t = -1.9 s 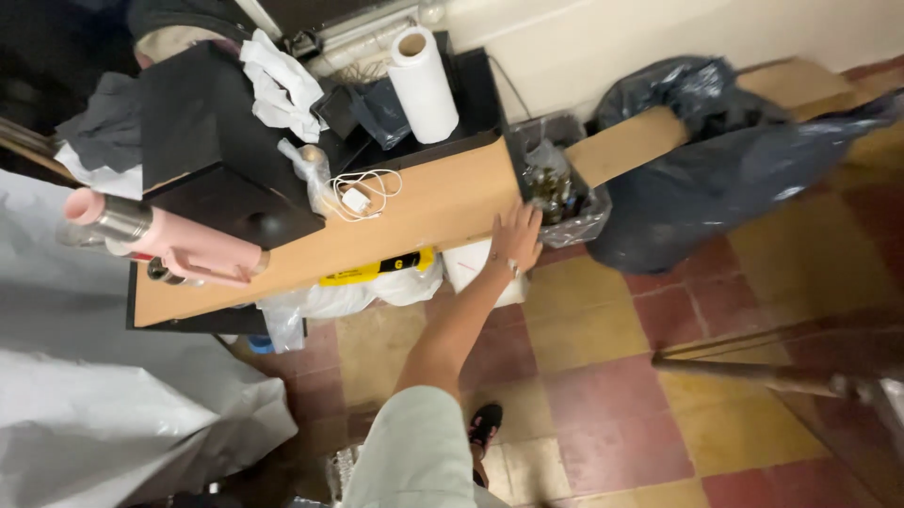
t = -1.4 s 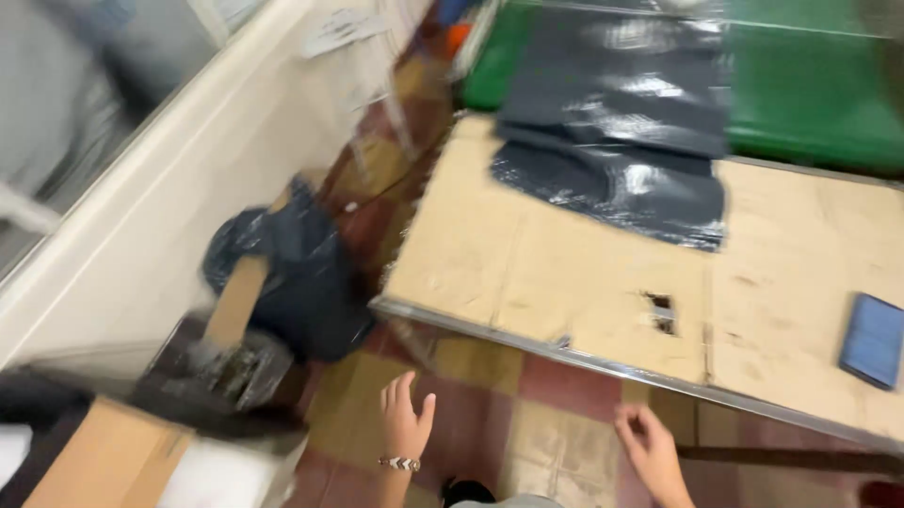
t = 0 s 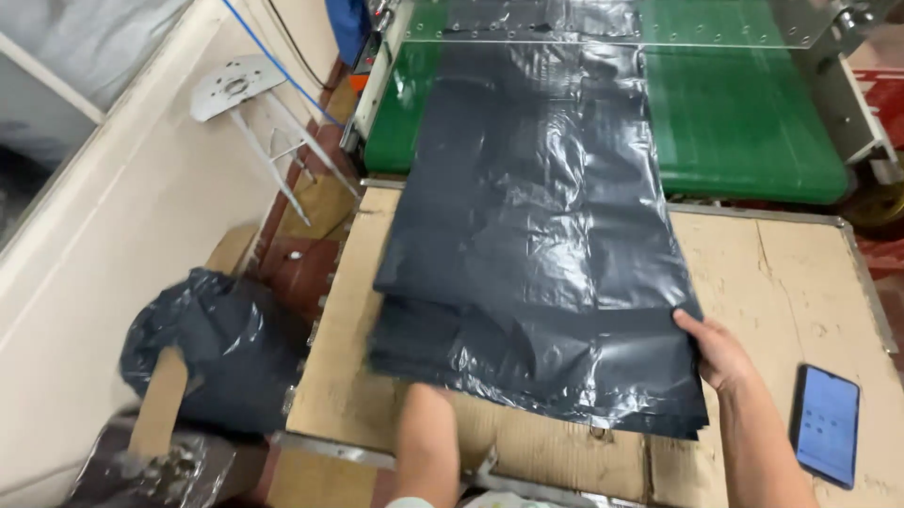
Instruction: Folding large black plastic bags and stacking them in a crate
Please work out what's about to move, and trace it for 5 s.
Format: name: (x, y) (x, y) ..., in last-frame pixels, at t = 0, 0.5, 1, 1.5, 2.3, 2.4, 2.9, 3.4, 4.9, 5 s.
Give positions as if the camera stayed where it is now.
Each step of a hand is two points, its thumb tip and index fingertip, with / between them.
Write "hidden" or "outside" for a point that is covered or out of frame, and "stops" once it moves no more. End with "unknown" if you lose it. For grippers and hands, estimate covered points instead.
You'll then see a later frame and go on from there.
bunch of black plastic bags: (537, 240) (556, 363) (542, 262) (511, 285) (517, 285) (518, 286) (535, 275) (509, 335) (511, 303) (511, 307)
left hand: (504, 301)/(504, 303) (318, 424)/(303, 382) (355, 203)/(382, 198) (365, 365)/(363, 369) (520, 323)/(521, 286) (522, 310)/(522, 271) (502, 288)/(507, 252) (395, 275)/(398, 256) (390, 358)/(391, 347) (430, 356)/(428, 337)
right hand: (672, 310)/(672, 320) (747, 467)/(748, 448) (729, 223)/(713, 246) (669, 392)/(679, 398) (604, 234)/(636, 212) (611, 229)/(646, 214) (611, 205)/(631, 196) (633, 304)/(634, 299) (614, 394)/(617, 381) (557, 378)/(565, 360)

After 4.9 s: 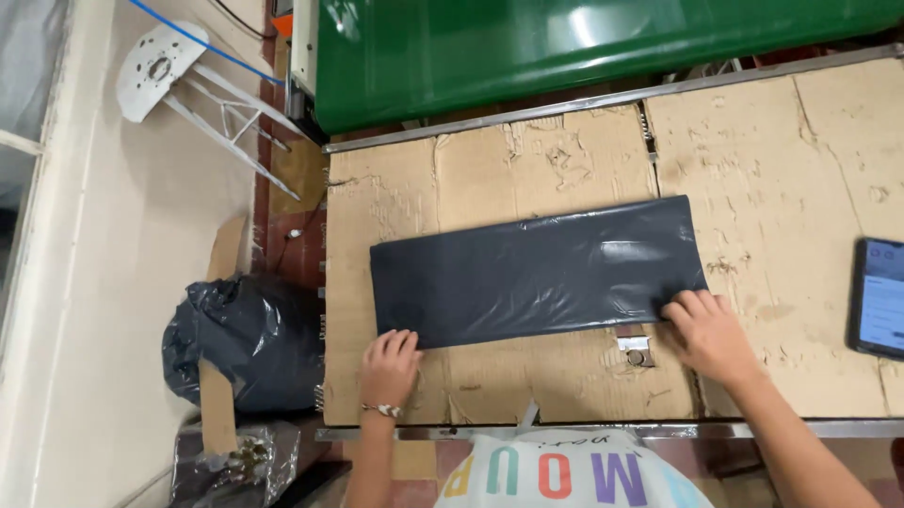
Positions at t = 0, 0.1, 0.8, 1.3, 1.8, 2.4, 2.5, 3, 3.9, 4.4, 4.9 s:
bunch of black plastic bags: (537, 274) (538, 277) (527, 282) (519, 286) (582, 286) (582, 295) (580, 296) (582, 296) outside outside outside
left hand: (419, 345)/(417, 334) (460, 335)/(453, 314) (503, 280)/(477, 238) (450, 356)/(449, 355) (496, 285)/(499, 290) (516, 290)/(499, 298) (515, 288)/(499, 296) (520, 279)/(504, 285) outside outside outside
right hand: (665, 328)/(666, 313) (601, 325)/(605, 305) (538, 264)/(558, 219) (488, 367)/(490, 316) (596, 337)/(588, 332) (790, 331)/(811, 310) (866, 335)/(882, 310) (882, 341)/(884, 311) outside outside outside

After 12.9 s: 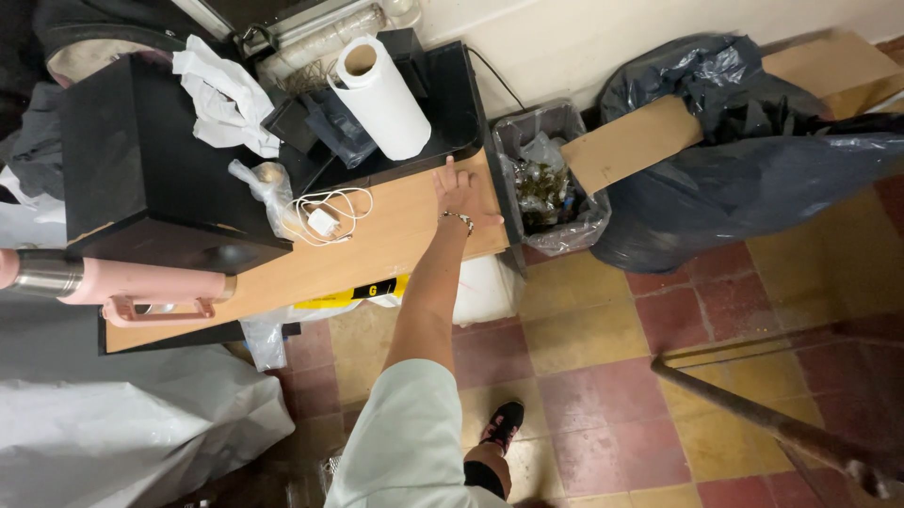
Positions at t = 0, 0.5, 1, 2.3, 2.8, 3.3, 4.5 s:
left hand: (501, 221)/(474, 176) (476, 190)/(477, 168) (551, 220)/(526, 205) outside outside outside outside

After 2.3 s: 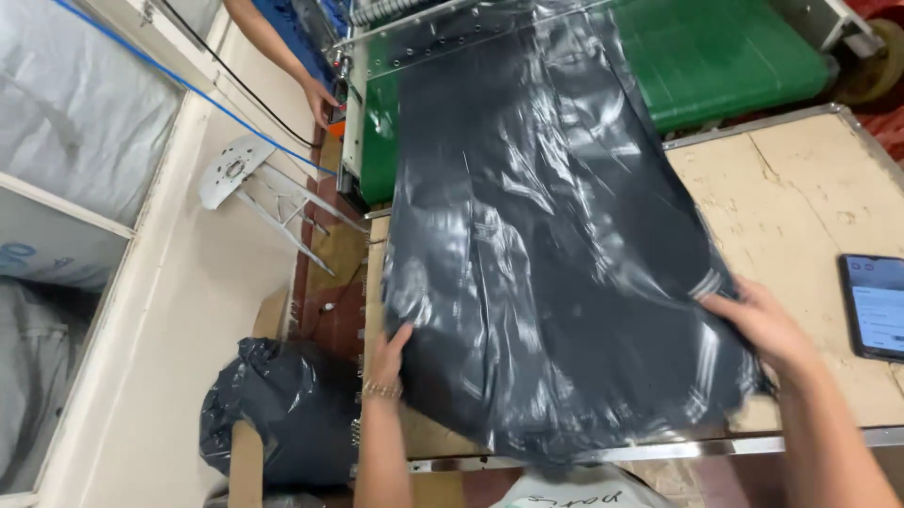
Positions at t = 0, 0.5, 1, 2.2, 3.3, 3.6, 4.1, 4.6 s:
bunch of black plastic bags: (544, 247) (554, 282) (538, 207) (572, 268) (559, 255) (552, 259) (557, 266) (589, 316)
left hand: (408, 325)/(393, 328) (363, 280)/(368, 270) (416, 313)/(416, 328) (479, 208)/(485, 204) (476, 247)/(464, 225) (543, 263)/(540, 237) (549, 263)/(549, 239) (473, 292)/(467, 262)
right hand: (701, 298)/(692, 280) (813, 201)/(812, 201) (673, 275)/(677, 278) (539, 335)/(528, 294) (595, 219)/(581, 210) (614, 191)/(642, 163) (615, 173)/(639, 177) (681, 229)/(669, 213)

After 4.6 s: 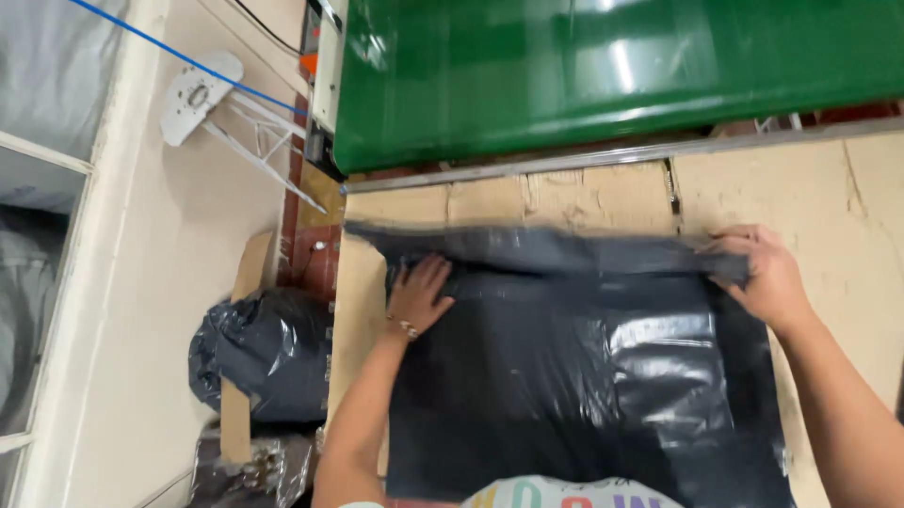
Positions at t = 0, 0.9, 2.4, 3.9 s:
bunch of black plastic bags: (579, 360) (548, 351) (537, 364) (536, 364)
left hand: (453, 298)/(449, 262) (439, 285)/(433, 256) (410, 279)/(414, 263) (402, 273)/(408, 265)
right hand: (714, 277)/(702, 255) (611, 276)/(618, 239) (852, 454)/(851, 418) outside

